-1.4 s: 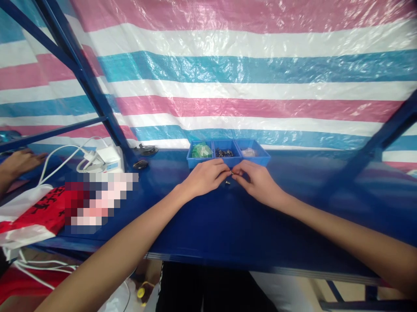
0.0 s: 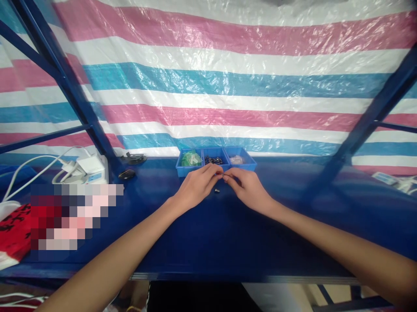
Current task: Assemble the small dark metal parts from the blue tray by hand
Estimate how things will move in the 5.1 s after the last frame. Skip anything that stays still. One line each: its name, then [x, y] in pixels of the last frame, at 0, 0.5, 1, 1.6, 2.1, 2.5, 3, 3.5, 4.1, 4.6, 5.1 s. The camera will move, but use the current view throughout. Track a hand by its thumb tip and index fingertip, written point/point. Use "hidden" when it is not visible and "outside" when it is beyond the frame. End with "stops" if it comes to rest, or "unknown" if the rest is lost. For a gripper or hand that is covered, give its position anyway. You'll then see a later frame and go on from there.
left hand: [220, 176]/[223, 175] [224, 179]/[226, 175] [222, 174]/[223, 175] [221, 179]/[224, 176] [223, 176]/[223, 183] [223, 179]/[226, 168] [217, 177]/[223, 167] [217, 185]/[219, 183] [215, 189]/[216, 185] unknown
right hand: [225, 176]/[224, 183] [225, 174]/[226, 178] [222, 179]/[223, 187] [225, 176]/[227, 186] [226, 178]/[222, 176] [229, 173]/[223, 174] [230, 171]/[225, 169] [221, 154]/[217, 145] [220, 192]/[214, 181] [222, 189]/[213, 189] [222, 194]/[216, 189]

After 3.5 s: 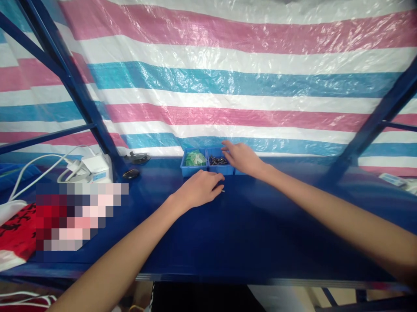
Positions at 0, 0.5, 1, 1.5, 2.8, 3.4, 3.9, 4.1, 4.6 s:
small dark metal part: [223, 191] [223, 191] [223, 191] [223, 191] [224, 179] [227, 180] [231, 179] [231, 178] [232, 175]
right hand: [226, 154]/[222, 145] [226, 192]/[219, 181] [228, 189]/[218, 189] [227, 194]/[222, 189] [236, 186]/[221, 181] [236, 183]/[225, 182] [231, 179]/[229, 176] [229, 179]/[230, 175] [233, 175]/[231, 179]

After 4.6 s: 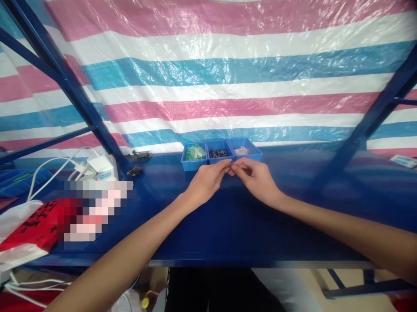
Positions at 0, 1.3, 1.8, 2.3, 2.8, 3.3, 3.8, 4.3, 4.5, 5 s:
left hand: [227, 170]/[234, 161] [228, 166]/[232, 161] [234, 167]/[239, 163] [231, 167]/[235, 159] [231, 170]/[248, 158] [231, 171]/[238, 156] [227, 166]/[234, 163] [230, 169]/[235, 163] [232, 168]/[235, 167] [230, 168]/[231, 170]
right hand: [231, 166]/[230, 171] [231, 168]/[229, 171] [235, 171]/[232, 170] [235, 166]/[235, 168] [227, 172]/[229, 181] [231, 164]/[231, 175] [229, 170]/[231, 174] [230, 167]/[233, 171] [229, 166]/[235, 171] [230, 170]/[231, 173]

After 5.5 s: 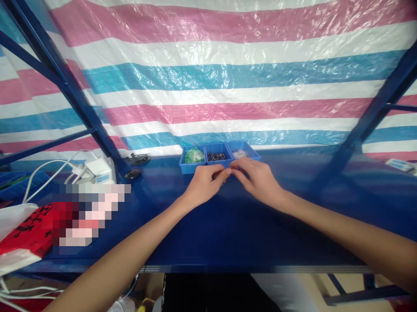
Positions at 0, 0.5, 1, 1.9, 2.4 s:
left hand: [232, 170]/[228, 181] [233, 173]/[226, 172] [232, 169]/[229, 162] [235, 179]/[242, 162] [234, 177]/[238, 160]
right hand: [234, 169]/[230, 170] [230, 171]/[227, 176] [227, 176]/[232, 185] [227, 181]/[231, 190] [228, 174]/[233, 183]

